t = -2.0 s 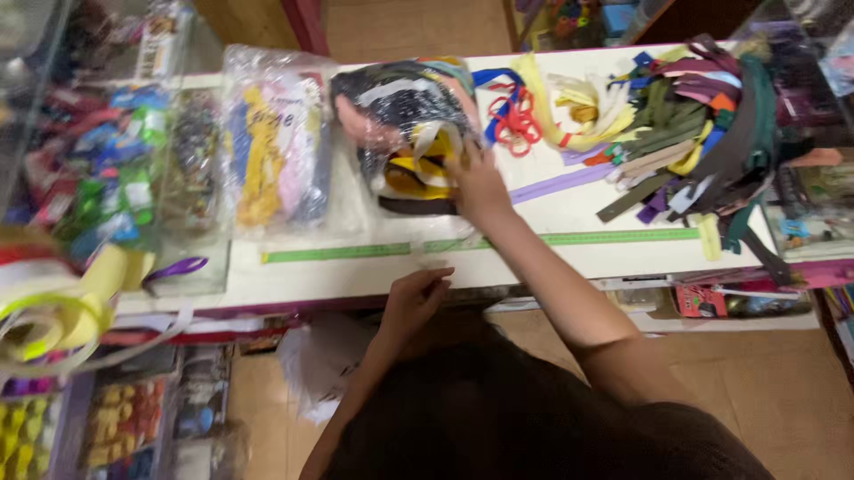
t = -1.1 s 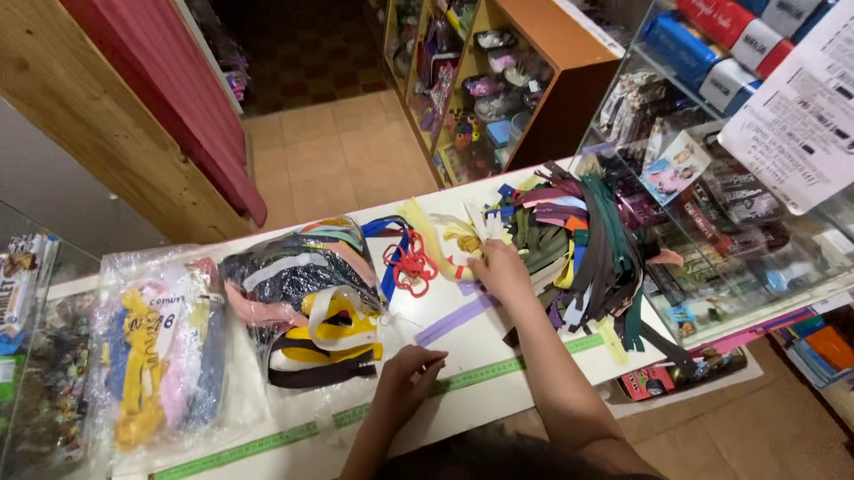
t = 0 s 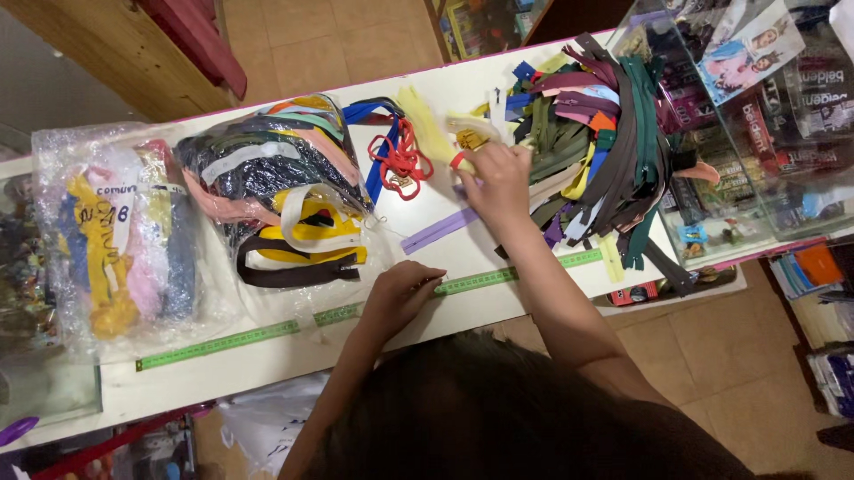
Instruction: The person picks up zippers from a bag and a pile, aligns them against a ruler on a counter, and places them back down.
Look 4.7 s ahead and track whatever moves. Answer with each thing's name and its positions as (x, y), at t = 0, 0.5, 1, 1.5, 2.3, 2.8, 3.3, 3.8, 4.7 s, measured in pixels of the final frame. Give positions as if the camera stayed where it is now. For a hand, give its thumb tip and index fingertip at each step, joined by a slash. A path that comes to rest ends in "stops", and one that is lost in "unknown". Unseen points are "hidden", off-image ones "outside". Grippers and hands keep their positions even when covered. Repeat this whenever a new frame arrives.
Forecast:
bundle of pale yellow and cream zippers: (460, 144) (415, 197) (464, 215) (469, 191) (466, 202) stops
red ribbon tie: (459, 160) (426, 212) (475, 237) (462, 170) (451, 184) (446, 181) (451, 181) (453, 181) (446, 184)
left hand: (436, 281)/(443, 273) (424, 234)/(429, 224) (459, 230)/(462, 210) (451, 181)/(441, 136) (446, 186)/(444, 183) (453, 193)/(454, 191) (448, 187)/(453, 178) (453, 193)/(452, 179) (450, 196)/(445, 188)
right hand: (455, 174)/(463, 160) (434, 249)/(434, 258) (461, 272)/(457, 264) (467, 174)/(472, 164) (454, 190)/(455, 184) (456, 192)/(455, 185) (460, 184)/(460, 182) (458, 186)/(459, 181) (449, 205)/(448, 184)

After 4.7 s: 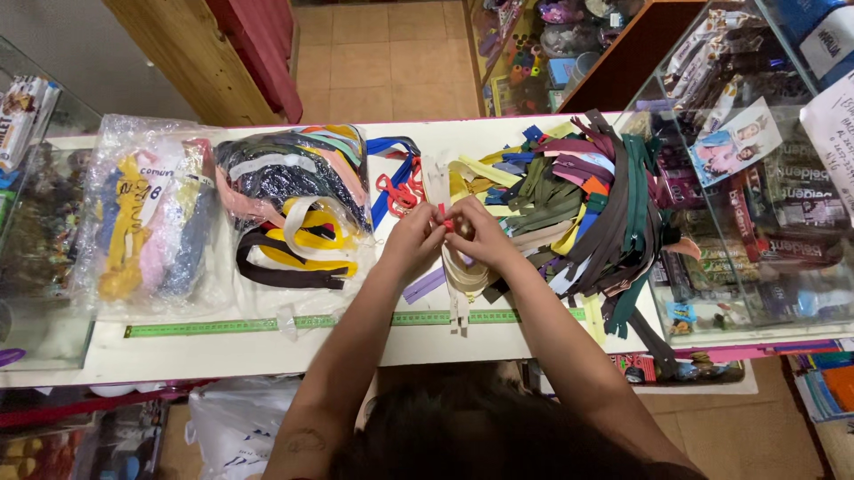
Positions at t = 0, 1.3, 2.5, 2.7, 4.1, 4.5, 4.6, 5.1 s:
bundle of pale yellow and cream zippers: (460, 240) (438, 219) (439, 221) (446, 213) (473, 193) (465, 192) (463, 190) (443, 214)
red ribbon tie: (444, 219) (425, 218) (424, 204) (430, 201) (394, 194) stops
left hand: (445, 230)/(441, 221) (411, 216)/(413, 217) (412, 197)/(413, 203) (424, 202)/(423, 202) (414, 210)/(413, 210) (413, 224)/(419, 221) (408, 222)/(406, 220) (366, 307)/(371, 300)
right hand: (443, 239)/(446, 219) (451, 226)/(435, 197) (440, 236)/(441, 229) (424, 241)/(444, 222) (469, 210)/(470, 204) (454, 216)/(460, 219) (465, 215)/(457, 220) (427, 281)/(434, 283)

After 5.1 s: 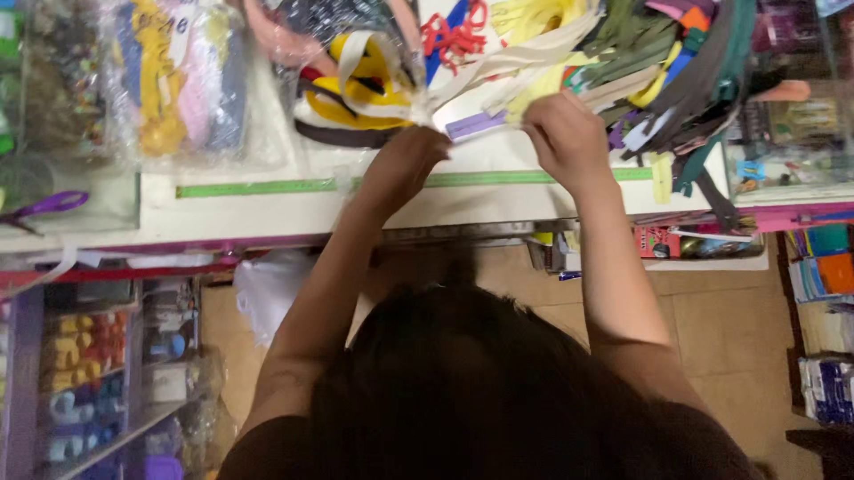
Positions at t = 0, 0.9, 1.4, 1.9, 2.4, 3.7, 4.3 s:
cream zipper: (478, 117) (276, 232) (273, 218) (271, 212) (277, 192) (336, 105) (302, 61)
left hand: (445, 154)/(449, 147) (212, 236)/(200, 211) (199, 227)/(183, 208) (200, 215)/(177, 199) (207, 211)/(181, 193) (345, 207)/(350, 198) (348, 214)/(352, 204)
right hand: (524, 117)/(529, 120) (394, 239)/(385, 226) (391, 222)/(385, 210) (390, 220)/(378, 205) (388, 208)/(383, 192) (363, 141)/(367, 123) (337, 66)/(348, 78)

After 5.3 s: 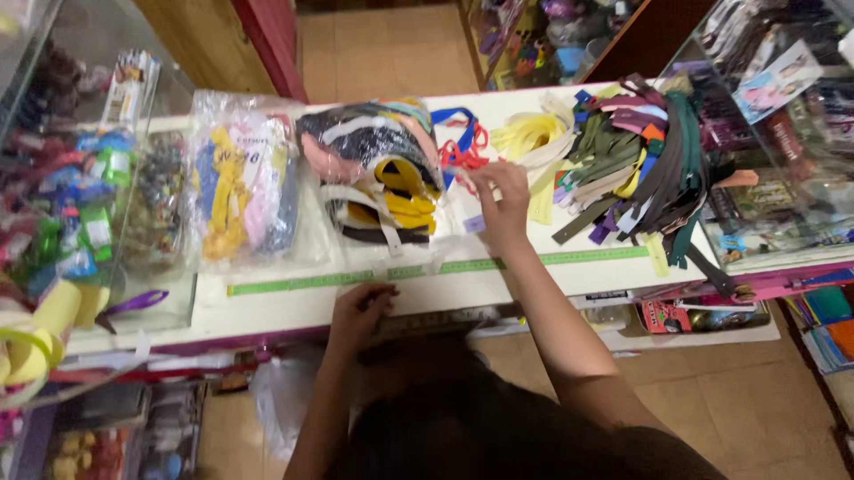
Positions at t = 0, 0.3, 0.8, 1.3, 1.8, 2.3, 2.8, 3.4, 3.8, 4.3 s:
cream zipper: (483, 180) (407, 234) (365, 291) (338, 297) (328, 310) (330, 294) (366, 364) (402, 206) (349, 181) (357, 199)
left hand: (389, 296)/(394, 287) (413, 293)/(397, 254) (348, 277)/(351, 275) (248, 297)/(232, 298) (243, 316)/(235, 310) (243, 310)/(234, 302) (314, 321)/(316, 315) (396, 312)/(386, 310) (385, 316)/(381, 316) (449, 292)/(444, 290)
right hand: (475, 176)/(471, 177) (411, 235)/(417, 231) (367, 294)/(364, 286) (444, 282)/(443, 273) (414, 325)/(408, 310) (412, 313)/(409, 291) (398, 314)/(396, 311) (429, 225)/(437, 223) (364, 184)/(372, 190) (488, 182)/(483, 171)

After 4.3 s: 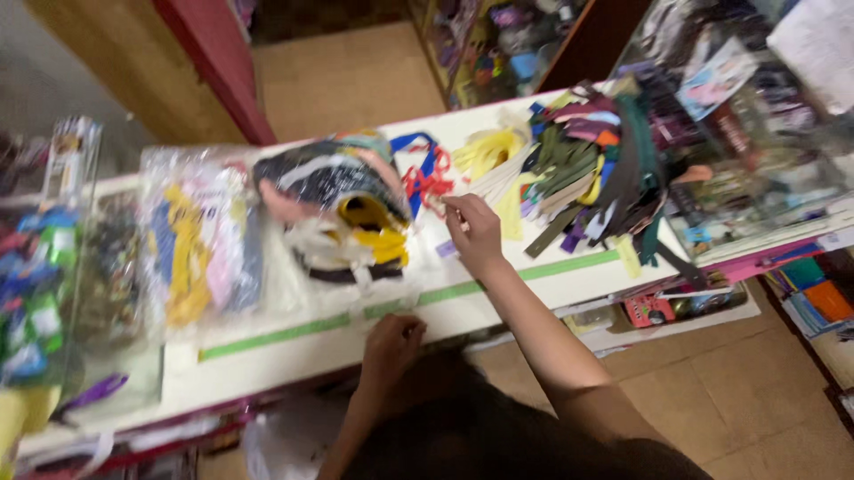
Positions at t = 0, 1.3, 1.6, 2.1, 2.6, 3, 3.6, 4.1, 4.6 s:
cream zipper: (478, 191) (427, 283) (346, 339) (306, 357) (315, 347) (302, 352) (303, 345) (300, 338) (337, 364)
left hand: (423, 325)/(417, 323) (377, 301)/(376, 295) (297, 349)/(297, 348) (235, 380)/(201, 369) (255, 378)/(228, 366) (252, 377)/(209, 363) (229, 369)/(205, 360) (221, 362)/(207, 355) (272, 371)/(271, 369)
right hand: (447, 210)/(440, 201) (389, 296)/(388, 298) (399, 328)/(391, 324) (409, 351)/(396, 342) (407, 345)/(396, 330) (395, 349)/(383, 331) (386, 350)/(377, 327) (391, 349)/(383, 324) (396, 349)/(389, 343)

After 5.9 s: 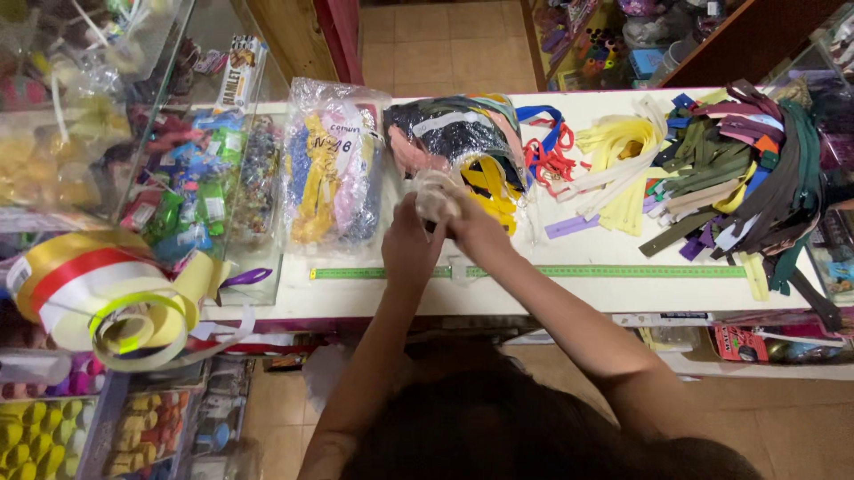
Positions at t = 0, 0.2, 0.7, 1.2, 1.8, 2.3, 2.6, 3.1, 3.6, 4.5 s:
cream zipper: (432, 195) (426, 179) hidden hidden hidden hidden hidden hidden hidden hidden
cream zipper: (438, 197) (434, 179) (434, 171) hidden hidden hidden hidden hidden hidden hidden
cream zipper: hidden hidden hidden hidden (605, 183) (526, 228) (476, 275) (428, 291) (417, 300) (407, 280)
clear plastic bag of assorted zippers: (456, 160) (453, 157) (451, 157) (459, 155) (467, 183) stops
left hand: (445, 217)/(412, 194) (425, 230)/(419, 210) (422, 238)/(425, 218) (433, 244)/(417, 253) (548, 242)/(551, 231) (495, 237)/(495, 235) (409, 284)/(406, 279) (358, 290)/(346, 293) (347, 307)/(336, 288) (334, 293)/(323, 281)
right hand: (436, 219)/(441, 191) (430, 202)/(422, 194) (430, 182)/(434, 188) (457, 213)/(442, 197) (596, 195)/(583, 183) (561, 227)/(559, 223) (539, 264)/(541, 256) (500, 290)/(506, 284) (503, 318)/(498, 309) (479, 315)/(483, 286)

